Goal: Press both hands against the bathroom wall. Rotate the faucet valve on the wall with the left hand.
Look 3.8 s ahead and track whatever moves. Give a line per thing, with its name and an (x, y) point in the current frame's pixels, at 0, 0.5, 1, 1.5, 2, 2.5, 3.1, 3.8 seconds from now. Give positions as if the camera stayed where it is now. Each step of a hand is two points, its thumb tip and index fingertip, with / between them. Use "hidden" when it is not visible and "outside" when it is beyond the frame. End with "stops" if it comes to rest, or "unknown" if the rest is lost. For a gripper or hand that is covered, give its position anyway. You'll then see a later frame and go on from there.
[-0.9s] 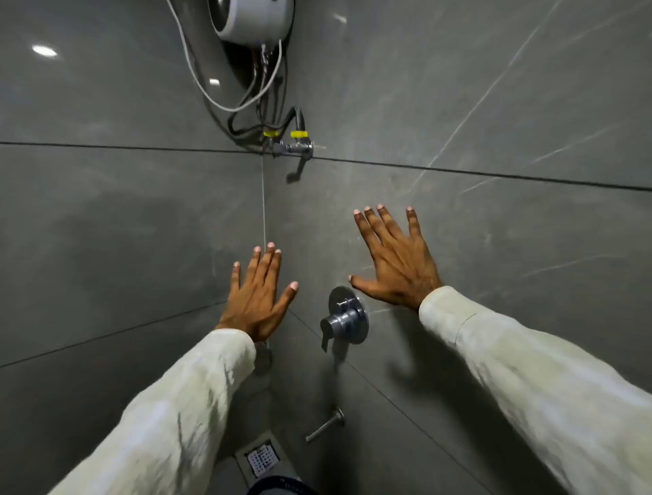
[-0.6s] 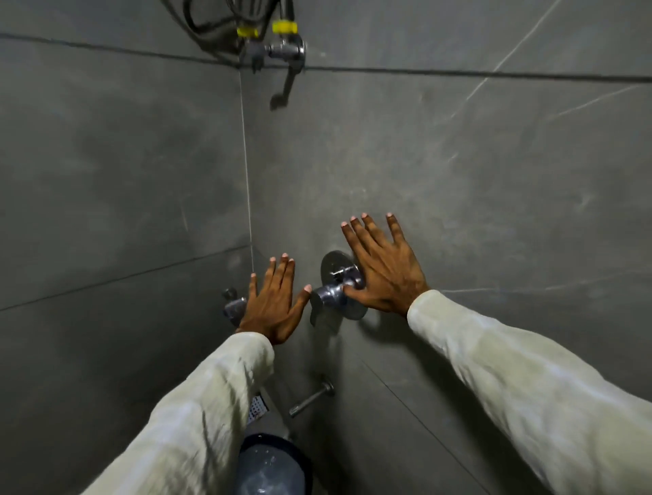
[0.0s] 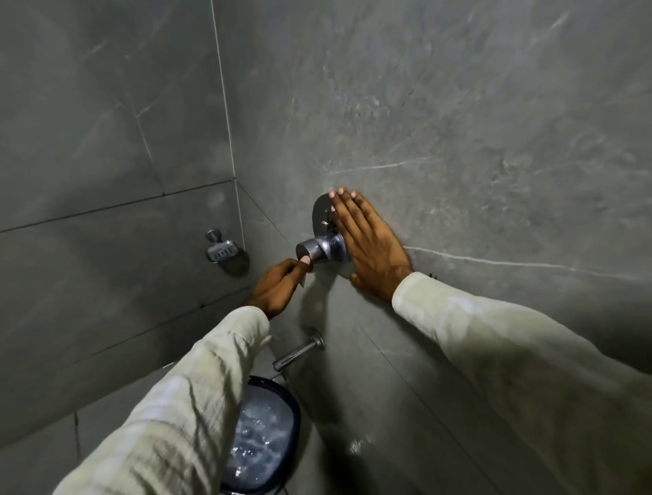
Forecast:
chrome faucet valve handle: (316, 251) (317, 250) (318, 251) (322, 246) (324, 246) (326, 249) (332, 248) (335, 246)
left hand: (306, 257)/(309, 275) (304, 246)/(297, 276) (308, 247)/(297, 278) (328, 221)/(321, 222) (330, 224)/(324, 219) (328, 220)/(319, 216) (334, 224)/(324, 222) (325, 237)/(326, 218)

